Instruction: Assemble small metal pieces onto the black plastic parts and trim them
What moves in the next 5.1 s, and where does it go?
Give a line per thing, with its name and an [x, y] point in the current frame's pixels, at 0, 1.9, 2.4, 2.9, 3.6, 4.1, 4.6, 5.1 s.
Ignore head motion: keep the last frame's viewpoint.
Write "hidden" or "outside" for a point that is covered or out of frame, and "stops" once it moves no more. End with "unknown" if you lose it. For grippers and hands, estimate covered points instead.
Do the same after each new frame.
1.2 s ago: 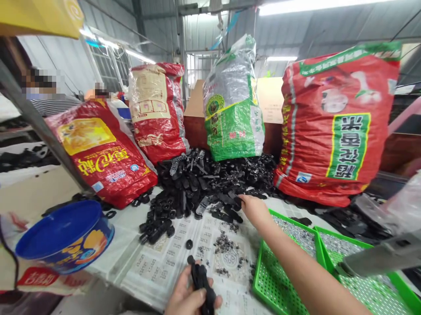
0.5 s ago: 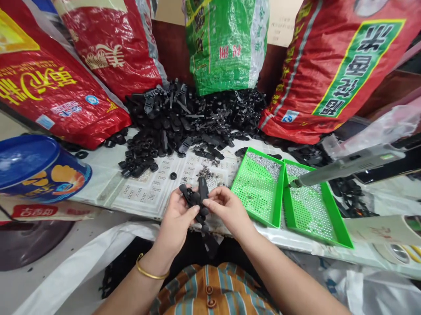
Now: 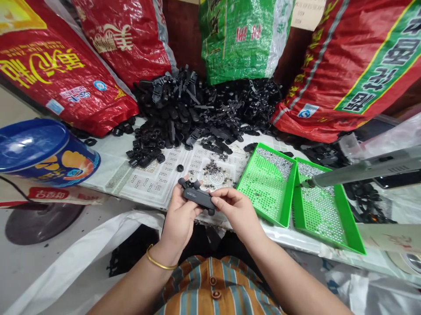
black plastic part with knobs: [196, 196] hidden [245, 212] [245, 214] [251, 223] [244, 211] [246, 205] [246, 204]
gray electric screwdriver: [360, 170] [360, 170] [360, 170] [360, 170] [360, 170] [372, 168] [371, 188] [356, 185]

